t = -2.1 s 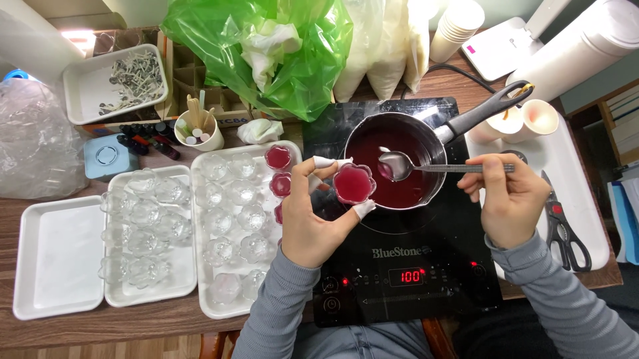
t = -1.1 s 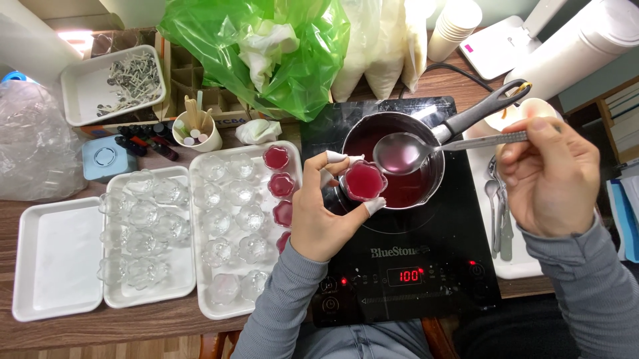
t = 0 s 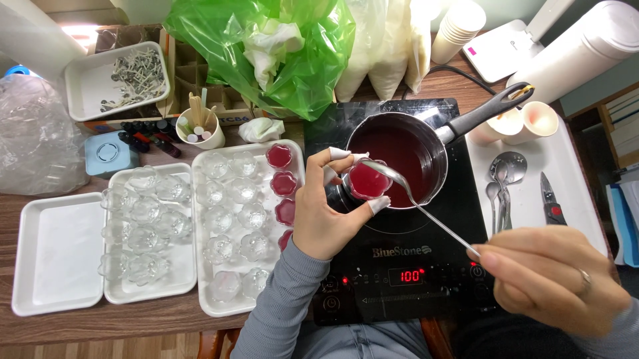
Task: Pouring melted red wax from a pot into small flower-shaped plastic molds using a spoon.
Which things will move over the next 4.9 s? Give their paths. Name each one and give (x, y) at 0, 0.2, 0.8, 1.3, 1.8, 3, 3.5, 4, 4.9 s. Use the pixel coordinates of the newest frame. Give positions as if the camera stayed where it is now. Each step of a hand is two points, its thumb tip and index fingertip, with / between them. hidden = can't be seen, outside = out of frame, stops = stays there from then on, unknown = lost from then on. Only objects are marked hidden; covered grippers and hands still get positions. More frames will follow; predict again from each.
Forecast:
long metal spoon: (431, 217) (439, 184) (426, 171) (341, 242) (308, 270) (318, 275) (321, 272) (321, 274) (342, 239)
clear flower-shaped mold: (368, 179) (366, 182) (347, 200) (293, 244) (280, 263) (289, 270) (293, 271) (293, 270) (286, 268)
left hand: (385, 200)/(342, 154) (383, 199)/(340, 154) (366, 217)/(321, 173) (310, 259)/(264, 226) (296, 277)/(254, 246) (295, 282)/(266, 253) (299, 286)/(272, 259) (298, 284)/(270, 257) (274, 290)/(241, 256)
right hand: (487, 258)/(486, 251) (510, 194)/(513, 184) (500, 150)/(474, 162) (413, 246)/(400, 235) (362, 281)/(354, 265) (360, 279)/(356, 272) (365, 276)/(361, 269) (361, 277)/(357, 272) (384, 217)/(369, 224)

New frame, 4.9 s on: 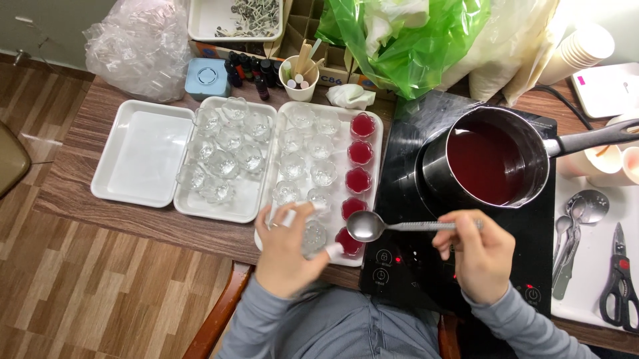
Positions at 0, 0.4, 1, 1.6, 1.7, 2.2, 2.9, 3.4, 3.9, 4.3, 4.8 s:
long metal spoon: (411, 226) (388, 216) (385, 216) (518, 211) (546, 215) (541, 194) (527, 191) (559, 180) (573, 172) (582, 188) (578, 175)
clear flower-shaped mold: (313, 236) (313, 236) (313, 233) (418, 203) (437, 202) (425, 198) (427, 195) (461, 180) (478, 170) (483, 168) (475, 168)
left hand: (338, 250)/(319, 209) (309, 259)/(298, 216) (321, 247)/(301, 219) (423, 232)/(405, 180) (444, 228)/(429, 179) (440, 222)/(424, 183) (431, 216)/(424, 176) (467, 203)/(457, 161) (483, 190)/(472, 148) (489, 190)/(476, 148) (478, 191)/(468, 148)
right hand: (464, 217)/(445, 220) (439, 202)/(420, 206) (438, 203)/(416, 207) (628, 225)/(585, 221) outside/(615, 233) (606, 206)/(580, 200) (597, 201)/(575, 197) outside/(616, 195) outside/(634, 185) outside/(635, 205) outside

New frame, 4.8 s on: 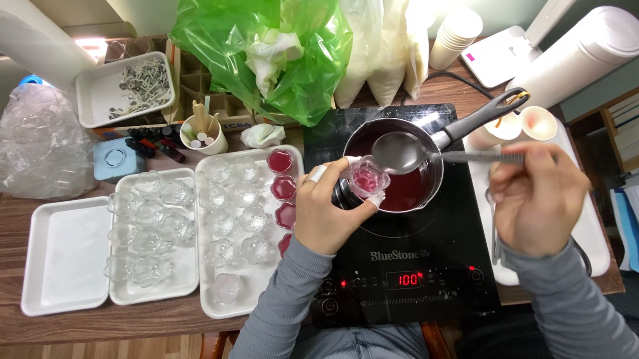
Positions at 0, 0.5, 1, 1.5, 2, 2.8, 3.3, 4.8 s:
long metal spoon: (457, 157) (443, 170) (433, 175) (456, 153) (458, 144) (461, 177) (441, 166) (465, 138)
clear flower-shaped mold: (367, 178) (341, 185) (337, 186) (353, 179) (379, 171) (374, 171) (345, 176) (373, 171)
left hand: (376, 199)/(353, 163) (351, 205)/(326, 172) (348, 206)/(321, 173) (362, 200)/(340, 166) (386, 191)/(365, 153) (381, 191)/(359, 155) (356, 196)/(329, 165) (378, 193)/(358, 157)
right hand: (540, 150)/(510, 160) (494, 163)/(476, 165) (483, 165)/(465, 168) (522, 144)/(503, 150) (528, 129)/(505, 141) (540, 180)/(515, 172) (496, 157)/(478, 160) (540, 128)/(521, 138)

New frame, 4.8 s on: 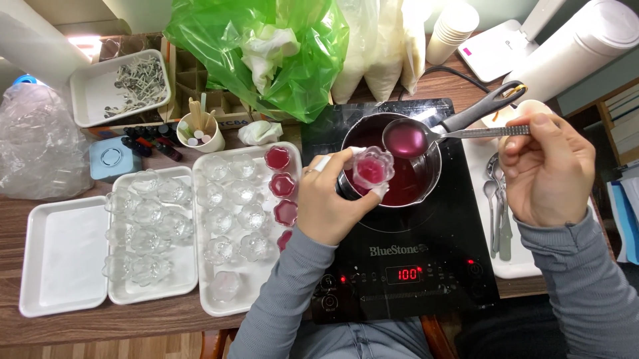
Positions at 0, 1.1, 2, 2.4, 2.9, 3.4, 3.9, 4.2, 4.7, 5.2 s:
long metal spoon: (464, 134) (453, 173) (437, 167) (434, 164) (464, 135) (458, 145) (451, 183) (467, 148) (442, 162) (433, 169)
clear flower-shaped mold: (372, 168) (371, 164) (339, 182) (339, 181) (366, 170) (376, 169) (371, 168) (369, 169) (352, 169) (352, 170)
left hand: (377, 190)/(357, 154) (378, 184)/(358, 149) (352, 201)/(328, 170) (351, 200)/(329, 169) (374, 192)/(351, 158) (385, 189)/(361, 154) (381, 186)/(357, 153) (378, 189)/(355, 156) (365, 191)/(339, 158) (363, 193)/(337, 158)
right hand: (541, 122)/(521, 133) (537, 180)/(516, 171) (484, 153)/(466, 160) (485, 152)/(468, 156) (535, 117)/(512, 129) (528, 126)/(502, 140) (535, 190)/(516, 185) (555, 136)/(522, 149) (497, 149)/(478, 154) (478, 156)/(460, 161)

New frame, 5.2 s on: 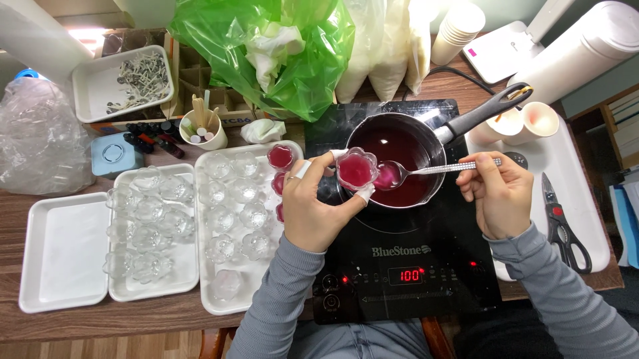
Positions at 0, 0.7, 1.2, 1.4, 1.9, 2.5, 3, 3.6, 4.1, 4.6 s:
long metal spoon: (437, 169) (471, 136) (459, 140) (461, 143) (467, 167) (464, 141) (438, 173) (467, 141) (450, 146) (451, 184)
clear flower-shaped mold: (356, 169) (367, 167) (382, 167) (380, 166) (378, 164) (368, 163) (366, 164) (365, 166) (374, 168) (371, 168)
left hand: (368, 192)/(342, 157) (376, 189)/(353, 155) (391, 188)/(369, 150) (389, 190)/(365, 148) (383, 190)/(362, 149) (378, 189)/(352, 152) (376, 189)/(349, 153) (375, 190)/(348, 154) (382, 193)/(358, 155) (378, 192)/(356, 153)
right hand: (484, 156)/(466, 161) (544, 121)/(522, 133) (536, 119)/(507, 133) (538, 122)/(507, 137) (557, 174)/(531, 165) (533, 133)/(514, 141) (484, 161)/(466, 166) (535, 132)/(518, 142) (525, 127)/(501, 140) (533, 200)/(516, 186)

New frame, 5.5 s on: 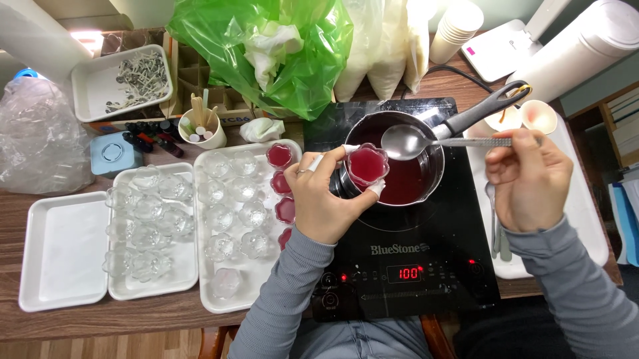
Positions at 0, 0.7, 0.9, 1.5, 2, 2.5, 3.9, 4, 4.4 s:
long metal spoon: (459, 143) (439, 159) (441, 154) (455, 138) (442, 186) (422, 210) (314, 237) stops
clear flower-shaped mold: (366, 165) (365, 166) (365, 166) (371, 167) (369, 168) (361, 177) (253, 282) stops
left hand: (376, 191)/(350, 153) (374, 193)/(347, 155) (372, 194)/(346, 155) (379, 192)/(356, 154) (376, 194)/(354, 154) (369, 202)/(345, 164) (266, 293)/(239, 267) stops
right hand: (524, 133)/(506, 143) (488, 147)/(469, 152) (493, 143)/(478, 148) (532, 117)/(506, 132) (519, 223)/(509, 207) (491, 239)/(485, 228) (356, 209)/(341, 219) (353, 210)/(338, 219) (352, 213)/(337, 221)

